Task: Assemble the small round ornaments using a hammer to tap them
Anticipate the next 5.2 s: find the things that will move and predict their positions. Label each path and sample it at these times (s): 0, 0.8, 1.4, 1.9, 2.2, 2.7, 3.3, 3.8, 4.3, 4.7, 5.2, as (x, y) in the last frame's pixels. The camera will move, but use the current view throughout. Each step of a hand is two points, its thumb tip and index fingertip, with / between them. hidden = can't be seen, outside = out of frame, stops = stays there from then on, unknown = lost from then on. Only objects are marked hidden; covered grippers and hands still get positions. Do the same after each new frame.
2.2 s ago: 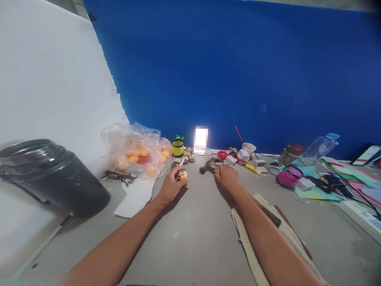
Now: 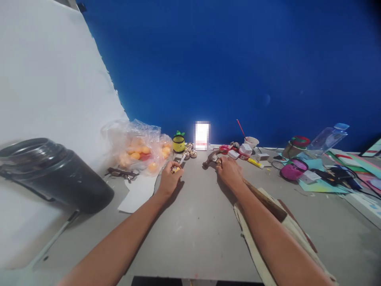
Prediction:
claw hammer with wooden handle: (239, 182) (244, 185) (244, 185) (247, 187) (241, 183) stops
small round studded yellow ornament: hidden hidden hidden (184, 164) (192, 173) (191, 178) (191, 176) (192, 175) (191, 177) stops
right hand: (219, 166)/(220, 162) (217, 168)/(220, 164) (217, 167)/(220, 164) (211, 163)/(210, 160) (194, 174)/(194, 176) (195, 179)/(197, 181) (197, 173)/(199, 173) (198, 173)/(200, 173) (195, 175)/(197, 176) (194, 177)/(196, 178) (192, 179)/(196, 180)

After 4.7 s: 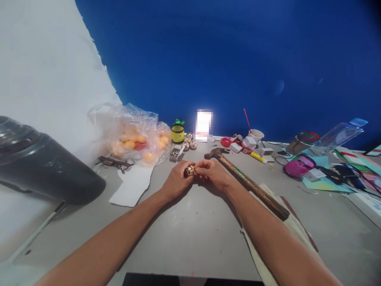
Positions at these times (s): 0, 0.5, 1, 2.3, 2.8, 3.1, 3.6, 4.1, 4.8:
claw hammer with wooden handle: (244, 178) (244, 178) (244, 178) (245, 179) (244, 178) (234, 163) (225, 165) (226, 161) (225, 167)
small round studded yellow ornament: (189, 171) (190, 171) (191, 170) (188, 168) (185, 166) (182, 164) (182, 167) (182, 163) (181, 162)
left hand: (194, 174)/(196, 168) (193, 176)/(195, 171) (189, 176)/(193, 172) (191, 169)/(194, 169) (191, 170)/(190, 160) (187, 169)/(187, 161) (187, 170)/(189, 163) (187, 168)/(187, 162) (183, 169)/(185, 153)
right hand: (193, 170)/(195, 171) (191, 172)/(195, 173) (193, 173)/(193, 176) (214, 155)/(216, 155) (219, 161)/(222, 159) (212, 154)/(212, 152) (204, 157)/(203, 156) stops

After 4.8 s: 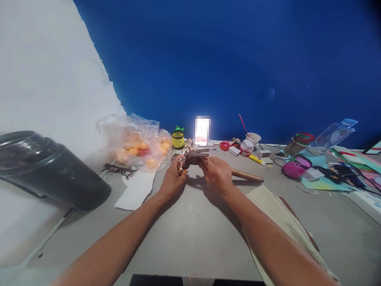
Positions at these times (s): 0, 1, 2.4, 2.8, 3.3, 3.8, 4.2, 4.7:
claw hammer with wooden handle: (223, 169) (223, 169) (242, 180) stops
small round studded yellow ornament: (182, 166) (181, 169) hidden hidden (173, 152) (185, 171) (184, 172) (190, 168)
right hand: (203, 161)/(203, 160) (201, 162)/(200, 161) (209, 163)/(210, 159) (209, 162)/(209, 159) (207, 160)/(205, 160) (194, 172)/(192, 172) (195, 171)/(193, 172) (197, 167)/(198, 166)

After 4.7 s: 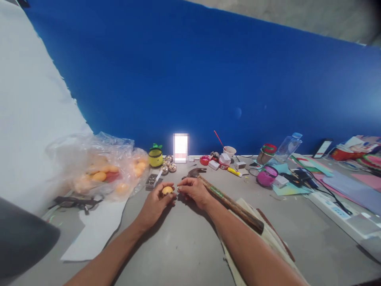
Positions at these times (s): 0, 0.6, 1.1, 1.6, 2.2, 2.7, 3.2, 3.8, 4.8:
small round studded yellow ornament: (167, 191) (170, 194) (170, 193) (171, 192) (171, 195) (168, 196) (169, 195) (172, 197) (171, 198)
left hand: (176, 195)/(174, 187) (179, 197)/(176, 189) (177, 194)/(172, 185) (177, 198)/(174, 186) (176, 200)/(175, 184) (176, 199)/(174, 187) (174, 201)/(174, 187) (178, 203)/(177, 191) (178, 203)/(177, 196)
right hand: (176, 190)/(177, 187) (178, 191)/(179, 189) (179, 187)/(180, 186) (178, 192)/(181, 191) (179, 192)/(183, 191) (179, 192)/(183, 190) (178, 192)/(181, 191) (175, 196)/(178, 196) (174, 198)/(178, 199)

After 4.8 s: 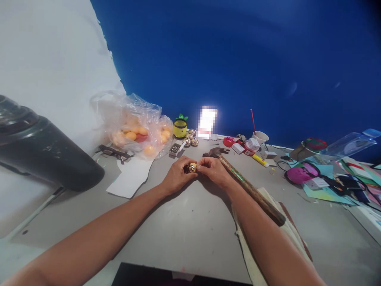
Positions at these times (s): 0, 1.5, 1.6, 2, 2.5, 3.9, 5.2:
claw hammer with wooden handle: (243, 180) (243, 180) (243, 180) (243, 180) (240, 173) (234, 165) (243, 172)
small round studded yellow ornament: (192, 168) (193, 163) (193, 164) (195, 165) (189, 163) (184, 159) (187, 159)
left hand: (197, 173)/(197, 167) (198, 170)/(197, 157) (198, 169)/(197, 157) (200, 173)/(200, 160) (192, 161)/(191, 159) (192, 164)/(194, 156) (190, 158)/(194, 151)
right hand: (195, 168)/(198, 170) (194, 161)/(197, 164) (195, 160)/(198, 163) (197, 156)/(201, 164) (219, 160)/(224, 160) (213, 152)/(211, 147) (221, 156)/(220, 151)

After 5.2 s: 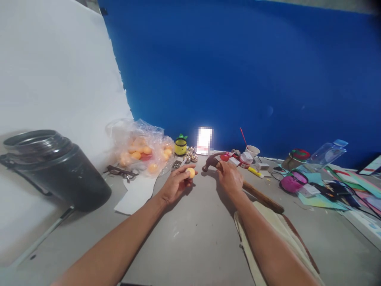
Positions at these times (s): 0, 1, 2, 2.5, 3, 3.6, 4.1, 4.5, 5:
small round studded yellow ornament: (190, 173) (194, 177) (196, 185) (193, 185) (189, 187) (197, 184) (193, 182) (188, 180) (187, 178)
left hand: (193, 173)/(195, 166) (198, 181)/(199, 172) (200, 188)/(203, 185) (200, 190)/(197, 188) (200, 189)/(199, 184) (201, 189)/(201, 186) (197, 185)/(199, 180) (196, 175)/(191, 182) (195, 174)/(192, 181)
right hand: (220, 170)/(218, 165) (218, 171)/(219, 168) (213, 156)/(211, 161) unknown

